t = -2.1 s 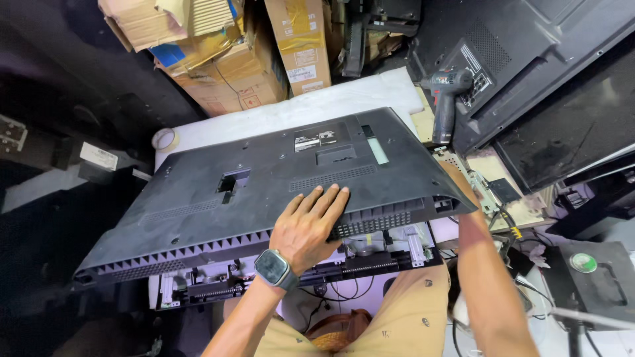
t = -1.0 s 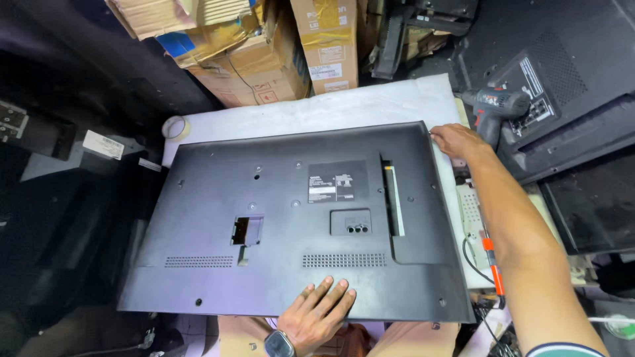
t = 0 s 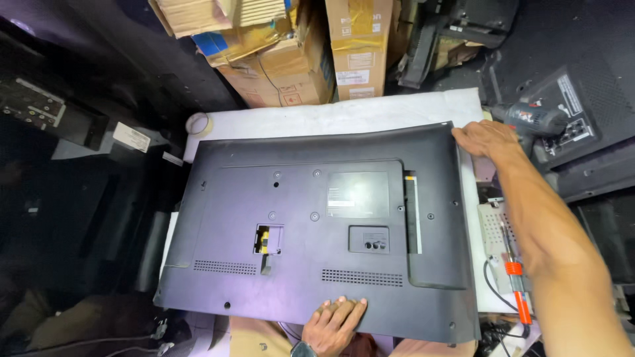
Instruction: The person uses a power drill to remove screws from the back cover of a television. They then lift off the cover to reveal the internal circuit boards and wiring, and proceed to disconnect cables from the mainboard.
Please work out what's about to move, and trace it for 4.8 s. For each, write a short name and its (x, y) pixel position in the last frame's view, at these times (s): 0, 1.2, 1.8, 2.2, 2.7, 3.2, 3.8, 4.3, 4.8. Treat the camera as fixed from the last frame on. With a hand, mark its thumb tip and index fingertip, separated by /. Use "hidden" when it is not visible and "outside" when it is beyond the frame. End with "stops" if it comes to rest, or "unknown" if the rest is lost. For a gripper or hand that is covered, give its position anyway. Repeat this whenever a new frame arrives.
black TV back cover: (316, 228) (312, 224) (310, 222) (308, 227) (312, 233) (311, 232) (307, 238) stops
yellow and black screwdriver: hidden (442, 199) (461, 244) (465, 252) (467, 259) (464, 200) (459, 226) stops
left hand: (348, 316)/(363, 301) (316, 326)/(296, 272) (238, 294)/(246, 290) (242, 297)/(249, 292) (242, 309)/(251, 300) unknown
right hand: (458, 127)/(469, 141) (444, 205)/(454, 193) (446, 223)/(458, 239) (467, 245)/(472, 240) (461, 245)/(474, 248) (466, 203)/(471, 186) (462, 200)/(468, 193) (466, 208)/(471, 196) (486, 156)/(491, 155)

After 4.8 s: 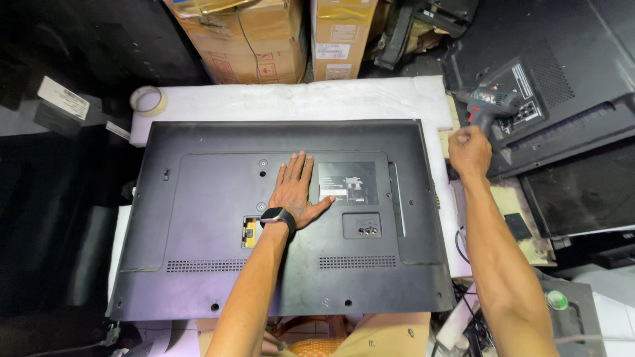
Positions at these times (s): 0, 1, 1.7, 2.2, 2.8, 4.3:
gray cordless power drill: (486, 111) (483, 106) (392, 83) (384, 72) (373, 61) (359, 102)
left hand: (335, 202)/(311, 161) (333, 197)/(310, 158) (332, 199)/(310, 160) (332, 199)/(310, 160) (333, 199)/(309, 160) (311, 180)/(294, 158)
right hand: (453, 140)/(457, 139) (467, 114)/(493, 105) (375, 106)/(393, 89) (369, 97)/(389, 74) (360, 89)/(376, 56) (356, 139)/(349, 109)

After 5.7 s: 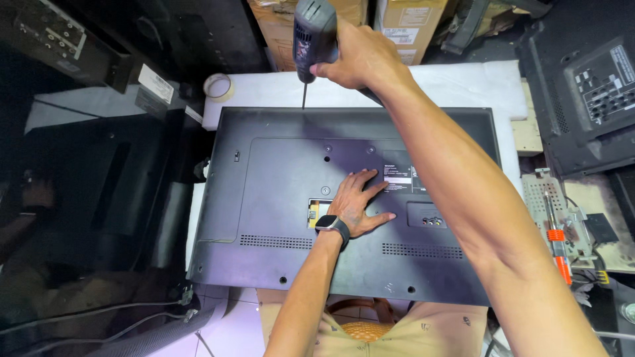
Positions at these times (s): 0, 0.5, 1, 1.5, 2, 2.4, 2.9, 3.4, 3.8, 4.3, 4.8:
gray cordless power drill: (319, 42) (311, 46) (302, 48) (302, 39) (301, 38) (330, 40) (468, 157) (562, 290) (554, 294) (532, 305) (623, 174)
left hand: (393, 217)/(386, 184) (392, 217)/(385, 183) (392, 217)/(385, 183) (392, 217)/(385, 183) (392, 217)/(384, 183) (391, 213)/(385, 187) (391, 209)/(370, 198) (391, 214)/(369, 195) (387, 218)/(380, 197) (377, 208)/(378, 204) (377, 204)/(376, 192)
right hand: (314, 72)/(332, 43) (306, 73)/(324, 48) (299, 78)/(318, 52) (299, 72)/(317, 50) (297, 70)/(318, 48) (319, 69)/(338, 38) (437, 180)/(449, 150) (528, 305)/(538, 258) (513, 308)/(521, 265) (491, 316)/(514, 288) (580, 160)/(620, 164)

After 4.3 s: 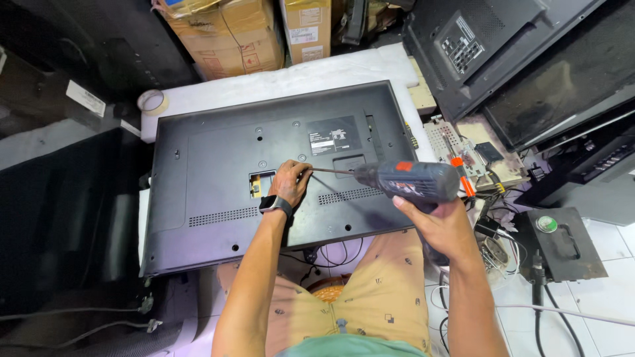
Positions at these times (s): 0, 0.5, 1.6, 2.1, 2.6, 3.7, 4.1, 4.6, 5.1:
gray cordless power drill: (417, 186) (469, 93) (440, 70) stops
left hand: (311, 172)/(311, 169) (309, 168)/(306, 156) (308, 168)/(308, 162) (309, 168)/(308, 163) (309, 167)/(308, 163) (413, 186)/(415, 178) (345, 212)/(341, 205) (296, 252)/(287, 207) (299, 244)/(295, 222)
right hand: (391, 204)/(404, 180) (441, 91)/(468, 89) (427, 72)/(449, 70) (429, 73)/(450, 69) (418, 74)/(436, 72) (460, 160)/(460, 152) (473, 166)/(466, 161) (469, 162)/(470, 155) (422, 196)/(431, 189)

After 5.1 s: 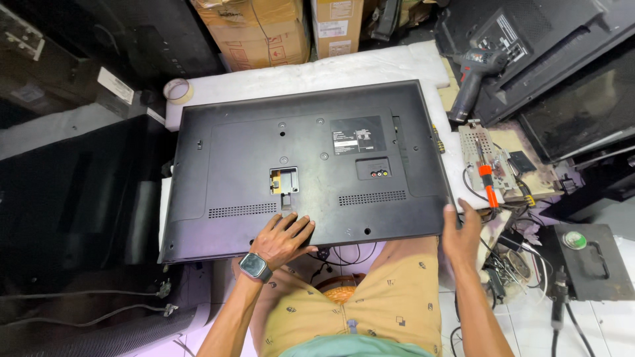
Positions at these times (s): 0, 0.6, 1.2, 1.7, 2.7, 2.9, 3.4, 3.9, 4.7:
black TV back cover: (308, 167) (309, 165) (295, 128) (315, 131) (318, 131) (321, 137) (316, 139) (318, 148) (298, 59)
left hand: (317, 246)/(314, 224) (316, 241)/(313, 224) (314, 182)/(283, 144) (339, 195)/(316, 168) (187, 185)/(183, 208) (186, 189)/(176, 205) (184, 187)/(172, 203) (179, 199)/(179, 214) (31, 94)/(80, 116)
right hand: (448, 208)/(458, 201) (410, 237)/(419, 188) (435, 139)/(447, 98) (406, 170)/(402, 176) (385, 158)/(396, 161) (388, 168)/(394, 168) (387, 174)/(386, 172) (388, 191)/(387, 188) (399, 52)/(399, 55)

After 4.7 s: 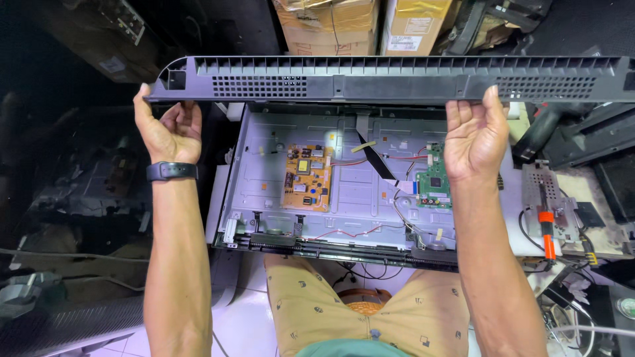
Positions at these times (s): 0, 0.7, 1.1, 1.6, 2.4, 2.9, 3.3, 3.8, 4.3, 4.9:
black TV back cover: (382, 81) (363, 174) (364, 176) (357, 183) (360, 180) (354, 187) (363, 179) stops
gray cordless power drill: (546, 121) (546, 121) (546, 121) (546, 121) (546, 121) (546, 121) (549, 116) (562, 111) (547, 103) (269, 64)
left hand: (142, 87)/(173, 108) (213, 188)/(220, 203) (222, 186)/(205, 211) (220, 194)/(217, 216) (219, 198)/(215, 212) (220, 195)/(218, 220) (263, 184)/(231, 180) (268, 178)/(232, 174) (265, 181)/(228, 176) (265, 183)/(228, 178)
right hand: (491, 90)/(489, 93) (415, 232)/(417, 233) (415, 237)/(416, 239) (399, 256)/(392, 260) (402, 255)/(403, 268) (494, 225)/(485, 227) (534, 126)/(554, 132) (542, 118)/(561, 123) (514, 117)/(550, 123) (263, 86)/(277, 75)

